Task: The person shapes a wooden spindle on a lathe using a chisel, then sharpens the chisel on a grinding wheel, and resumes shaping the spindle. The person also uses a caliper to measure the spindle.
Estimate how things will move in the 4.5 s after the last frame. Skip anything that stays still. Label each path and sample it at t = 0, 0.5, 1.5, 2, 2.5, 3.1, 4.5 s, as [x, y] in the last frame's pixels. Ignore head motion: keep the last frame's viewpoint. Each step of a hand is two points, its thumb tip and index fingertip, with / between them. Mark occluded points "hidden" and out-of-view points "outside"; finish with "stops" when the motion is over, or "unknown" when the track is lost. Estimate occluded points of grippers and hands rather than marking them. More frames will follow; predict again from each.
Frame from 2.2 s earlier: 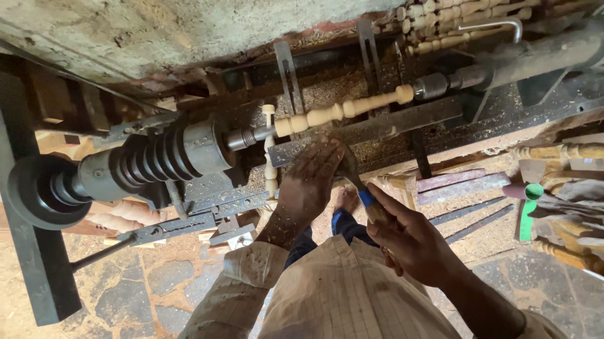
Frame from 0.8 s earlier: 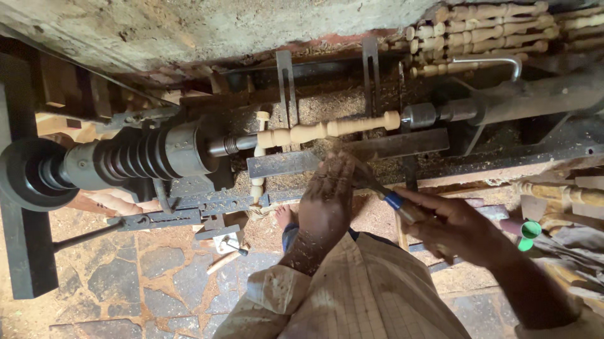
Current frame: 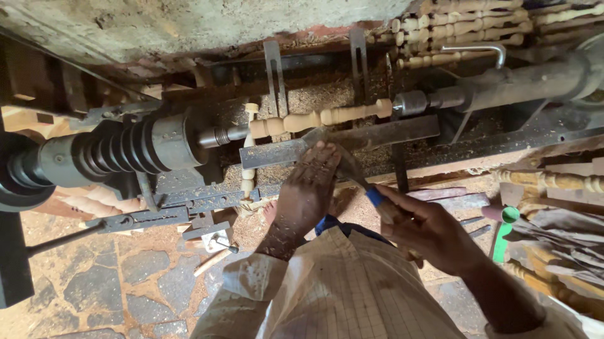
wide chisel with blue band and wooden handle: [373, 195] [357, 202] [348, 212] [339, 208] [374, 205] [370, 202] [354, 226]
left hand: [337, 173]/[337, 153] [330, 176]/[332, 155] [330, 170]/[350, 156] [328, 174]/[346, 158] [343, 165]/[359, 152] [348, 172]/[358, 150] [270, 250]/[273, 230]
right hand: [387, 232]/[381, 189] [357, 242]/[366, 198] [326, 243]/[352, 208] [310, 242]/[346, 205] [374, 238]/[383, 195] [368, 241]/[380, 188] [348, 237]/[353, 237]

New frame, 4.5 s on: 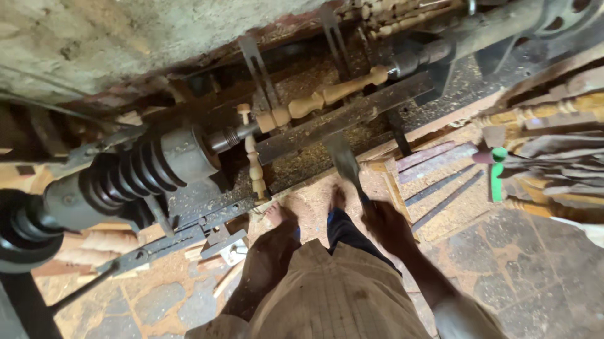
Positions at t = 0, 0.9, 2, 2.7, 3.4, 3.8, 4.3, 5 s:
wide chisel with blue band and wooden handle: [364, 200] [322, 136] hidden hidden hidden hidden hidden hidden
long dark steel chisel with narrow tip: [398, 132] [393, 124] [423, 177] [384, 197] [419, 183] [432, 154] [436, 175] [397, 195]
left hand: [296, 241]/[293, 221] [354, 235]/[352, 222] [372, 138]/[369, 115] [358, 136]/[375, 117] [369, 131]/[379, 122] [372, 126]/[370, 114] [380, 121]/[387, 111] [379, 125]/[392, 109]
right hand: [364, 211]/[367, 210] [391, 148]/[390, 146] [473, 229]/[462, 199] [403, 277]/[413, 244] [458, 258]/[458, 219] [495, 199]/[476, 168] [486, 244]/[483, 209] [400, 264]/[421, 233]

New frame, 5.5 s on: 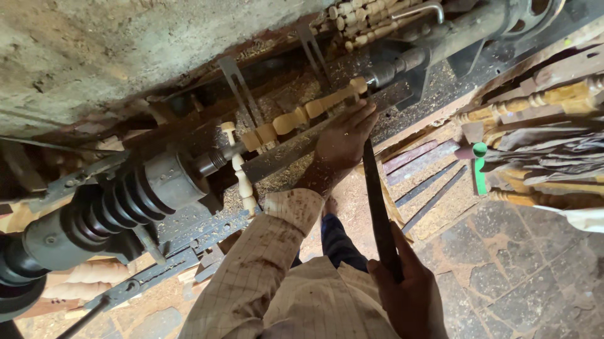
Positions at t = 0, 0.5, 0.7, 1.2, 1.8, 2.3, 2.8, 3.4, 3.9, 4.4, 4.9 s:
long dark steel chisel with narrow tip: [376, 196] [418, 181] [424, 165] [420, 138] [419, 145] [363, 216] [351, 223] [351, 222] [359, 210] [393, 191] [343, 148]
left hand: [371, 128]/[375, 112] [367, 128]/[378, 115] [365, 122]/[367, 111] [347, 125]/[345, 112] [361, 120]/[362, 109] [325, 166]/[331, 152] [316, 163]/[331, 146] [316, 163]/[330, 145] [321, 156]/[332, 142] [324, 163]/[322, 149] [307, 272]/[299, 254]
right hand: [371, 264]/[394, 224] [448, 250]/[448, 207] [470, 228]/[458, 192] [477, 170]/[452, 144] [479, 193]/[465, 166] [399, 289]/[403, 251] [376, 293]/[386, 260] [377, 296]/[387, 261] [398, 281]/[403, 249] [450, 230]/[436, 205] [343, 168]/[342, 167]

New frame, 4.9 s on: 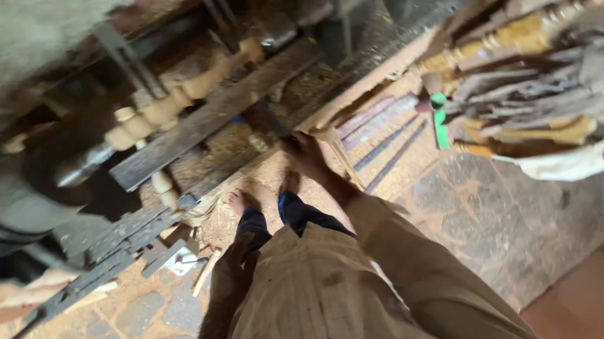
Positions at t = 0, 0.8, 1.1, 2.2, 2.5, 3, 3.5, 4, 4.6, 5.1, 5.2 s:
long flat steel chisel with rounded tip: [396, 156] [397, 157] [395, 156] [368, 232] [224, 270] outside outside outside outside outside outside
left hand: [254, 254]/[246, 236] [232, 257]/[220, 248] [258, 297]/[242, 287] outside/[183, 328] [181, 333]/[174, 314] [114, 319]/[130, 304] [40, 299]/[71, 290] outside/[32, 284] [12, 312]/[52, 284] [21, 317]/[59, 294] [22, 316]/[61, 294]
right hand: [279, 141]/[280, 139] [358, 179]/[378, 185] [358, 170]/[366, 177] [351, 222]/[354, 228] [242, 286]/[255, 276] outside/[139, 314] outside/[64, 314] outside/[27, 307] outside/[45, 320] outside/[64, 309] outside/[78, 300]

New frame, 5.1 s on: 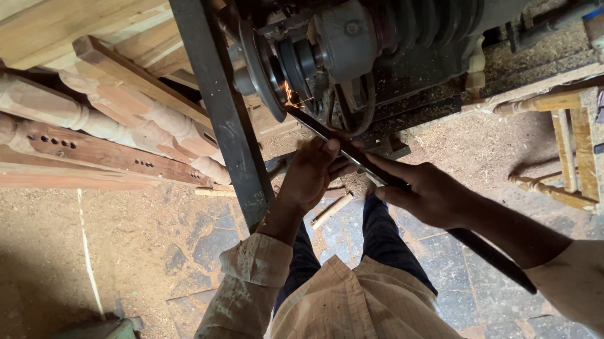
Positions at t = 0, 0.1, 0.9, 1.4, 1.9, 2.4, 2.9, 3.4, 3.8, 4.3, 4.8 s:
long flat steel chisel with rounded tip: [401, 193] [407, 190] [403, 172] [366, 165] [304, 137] [361, 203] [330, 208] [341, 215] [366, 218] [405, 193] [408, 166]
left hand: [332, 140]/[348, 138] [336, 139]/[351, 139] [347, 139]/[352, 139] [340, 140]/[336, 140] [309, 143]/[292, 126] [324, 159]/[342, 158] [291, 125]/[319, 125] [307, 148]/[330, 151] [314, 149]/[339, 146] [339, 139]/[357, 136] [351, 134]/[362, 137]
right hand: [375, 194]/[364, 149] [382, 190]/[369, 148] [402, 169]/[377, 149] [380, 169]/[367, 179] [318, 153]/[303, 156] [350, 210]/[350, 168] [307, 177]/[319, 131] [323, 210]/[333, 153] [346, 222]/[349, 162] [383, 195]/[370, 148] [404, 165]/[383, 141]

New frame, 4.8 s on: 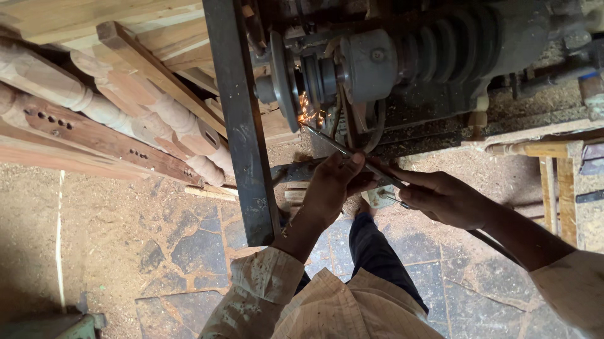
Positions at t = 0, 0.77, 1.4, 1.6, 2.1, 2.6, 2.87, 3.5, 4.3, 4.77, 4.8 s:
long flat steel chisel with rounded tip: [408, 193] [386, 188] [317, 161] [309, 152] [367, 219] [344, 227] [325, 226] [327, 225] [343, 229] [345, 223] [342, 220]
left hand: [357, 155]/[366, 159] [355, 161]/[358, 159] [304, 172]/[299, 152] [303, 173]/[291, 151] [351, 179]/[352, 186] [327, 173]/[341, 176] [319, 172]/[327, 167] [317, 174]/[319, 159] [331, 181]/[338, 185] [331, 180]/[342, 182] [330, 179]/[341, 180]
right hand: [404, 192]/[385, 166] [395, 194]/[367, 176] [331, 181]/[315, 182] [321, 171]/[306, 182] [352, 226]/[359, 220] [348, 216]/[337, 193] [327, 212]/[321, 187] [315, 237]/[323, 187] [335, 244]/[335, 206] [351, 215]/[339, 191] [347, 215]/[340, 190]

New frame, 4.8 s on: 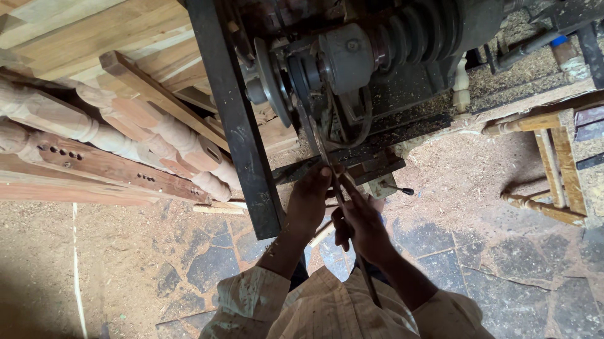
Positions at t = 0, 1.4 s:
left hand: [328, 172]/[340, 172] [320, 172]/[321, 158]
right hand: [349, 203]/[340, 182] [325, 219]/[326, 178]

